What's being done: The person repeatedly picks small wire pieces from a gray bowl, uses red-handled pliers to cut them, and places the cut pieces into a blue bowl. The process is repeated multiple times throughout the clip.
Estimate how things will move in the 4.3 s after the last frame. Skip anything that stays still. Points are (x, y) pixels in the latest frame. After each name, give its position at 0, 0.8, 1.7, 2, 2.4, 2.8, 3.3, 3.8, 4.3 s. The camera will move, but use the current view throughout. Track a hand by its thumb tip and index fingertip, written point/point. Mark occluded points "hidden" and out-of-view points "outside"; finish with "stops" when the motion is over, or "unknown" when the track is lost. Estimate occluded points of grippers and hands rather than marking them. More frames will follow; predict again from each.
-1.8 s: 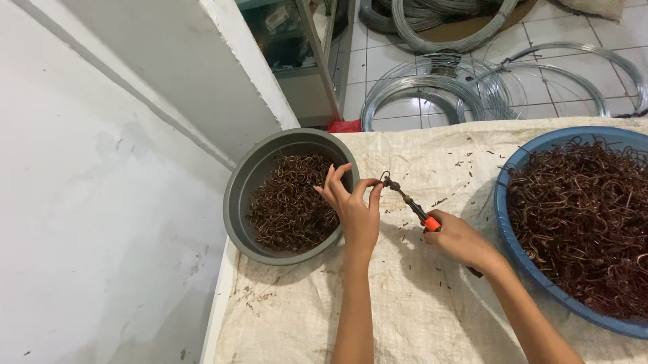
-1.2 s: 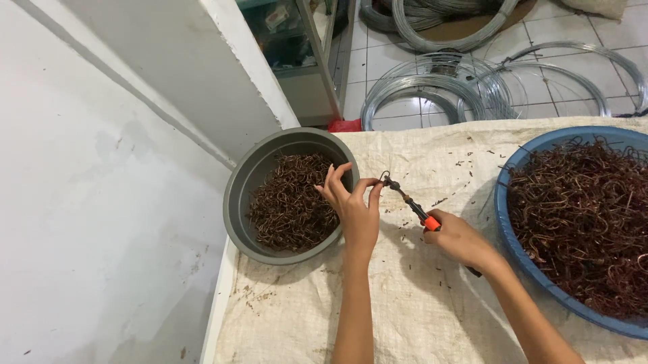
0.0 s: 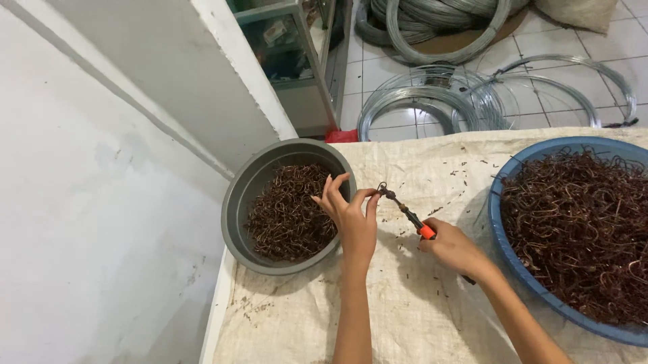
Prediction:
right hand: (416, 246)/(419, 230) (422, 245)/(424, 231) (425, 241)/(424, 231) (423, 242)/(423, 229) (431, 249)/(425, 230) (430, 251)/(422, 231) (426, 249)/(423, 230) stops

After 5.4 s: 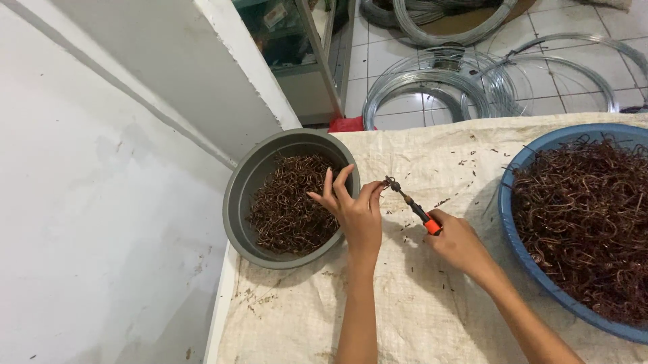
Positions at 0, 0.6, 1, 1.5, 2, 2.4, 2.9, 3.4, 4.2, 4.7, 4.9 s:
right hand: (426, 237)/(424, 221) (431, 233)/(424, 212) (428, 234)/(421, 213) (432, 231)/(433, 225) (436, 231)/(435, 227) (438, 235)/(437, 234) (434, 238)/(434, 236) (435, 241)/(436, 238) (430, 237)/(431, 232) (427, 231)/(428, 228) (422, 232)/(427, 228)

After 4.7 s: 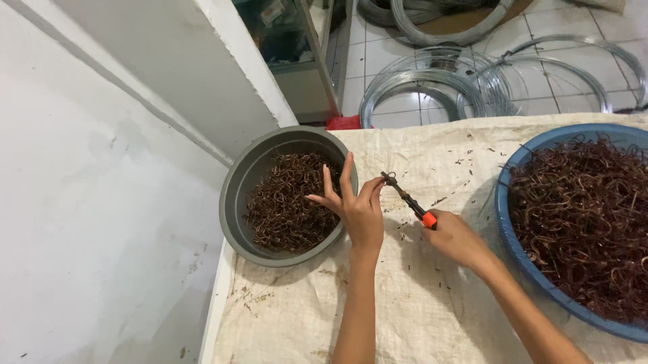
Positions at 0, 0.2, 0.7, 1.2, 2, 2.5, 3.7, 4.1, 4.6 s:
red-and-black-handled cutting pliers: (421, 213) (420, 212) (427, 215) (422, 212) (434, 205) (432, 202) (434, 217) stops
small curled copper wire piece: (389, 177) (389, 178) (399, 180) (392, 183) (389, 203) (388, 208) hidden hidden hidden
left hand: (386, 181)/(382, 180) (386, 181)/(384, 180) (394, 183)/(392, 183) (386, 184)/(384, 184) (388, 206)/(384, 203) (385, 214)/(382, 210) (485, 214)/(483, 190) (311, 207)/(303, 200) (300, 210)/(291, 212)
right hand: (424, 231)/(425, 227) (419, 231)/(423, 227) (424, 234)/(429, 227) (417, 233)/(422, 228) (432, 221)/(444, 212) (434, 215)/(448, 206) (416, 223)/(410, 220) (373, 217)/(366, 212) (314, 203)/(311, 199)

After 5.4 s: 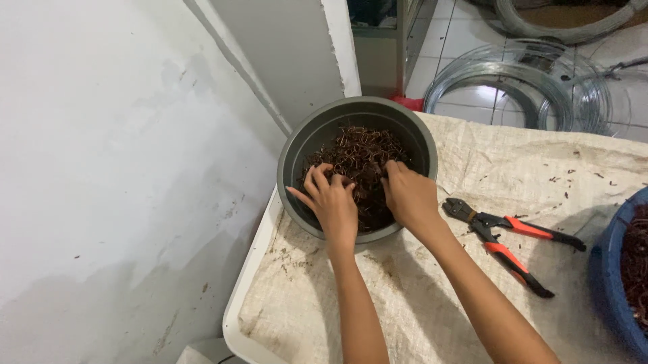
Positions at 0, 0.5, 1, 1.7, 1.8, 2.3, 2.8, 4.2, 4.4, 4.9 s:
left hand: (353, 184)/(345, 186) (358, 178)/(354, 177) (365, 182)/(359, 180) (345, 187)/(337, 188) (340, 186)/(334, 187) (338, 182)/(333, 184) (356, 201)/(346, 196) (364, 195)/(356, 189) (363, 190)/(358, 191) (361, 191)/(358, 192)
right hand: (385, 182)/(389, 175) (380, 183)/(379, 180) (382, 186)/(381, 190) (386, 201)/(384, 194) (385, 203)/(385, 195) (382, 204)/(386, 197) (380, 186)/(386, 182) (378, 183)/(384, 189) (379, 185)/(382, 186) (376, 192)/(371, 177)

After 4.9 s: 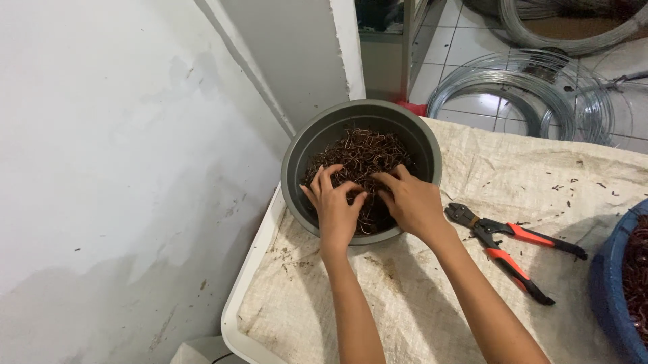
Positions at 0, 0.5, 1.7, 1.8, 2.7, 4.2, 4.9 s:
bent copper wire piece with a straight end: hidden hidden (513, 212) (508, 212) (495, 212) (485, 192) (483, 189)
left hand: (365, 192)/(362, 193) (375, 194)/(371, 195) (503, 234)/(499, 223) (502, 239)/(500, 226) (487, 231)/(484, 226) (478, 199)/(470, 199) (478, 194)/(470, 193)
right hand: (381, 193)/(376, 179) (384, 203)/(379, 195) (498, 215)/(495, 219) (496, 219)/(493, 222) (503, 279)/(531, 229) (498, 266)/(506, 236) (485, 257)/(494, 241)

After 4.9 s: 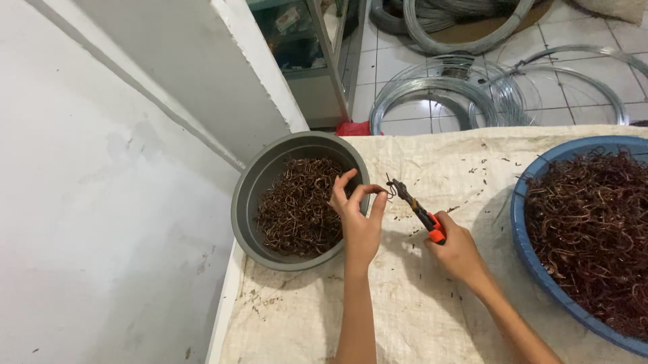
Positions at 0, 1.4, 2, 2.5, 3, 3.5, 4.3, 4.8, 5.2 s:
red-and-black-handled cutting pliers: (426, 219) (439, 222) (441, 223) (438, 225) (436, 225) stops
bent copper wire piece with a straight end: (391, 187) (398, 198) (396, 198) (393, 201) (391, 205) stops
left hand: (386, 193)/(383, 193) (403, 207)/(397, 209) (399, 206)/(390, 209) (397, 208)/(388, 211) (400, 212)/(393, 214) (397, 216)/(388, 215) stops
right hand: (426, 245)/(431, 228) (440, 245)/(448, 225) (438, 247)/(436, 225) (439, 247)/(434, 223) (435, 248)/(437, 222) (439, 247)/(440, 220) (441, 249)/(431, 223) (428, 246)/(430, 228) (438, 244)/(437, 231)

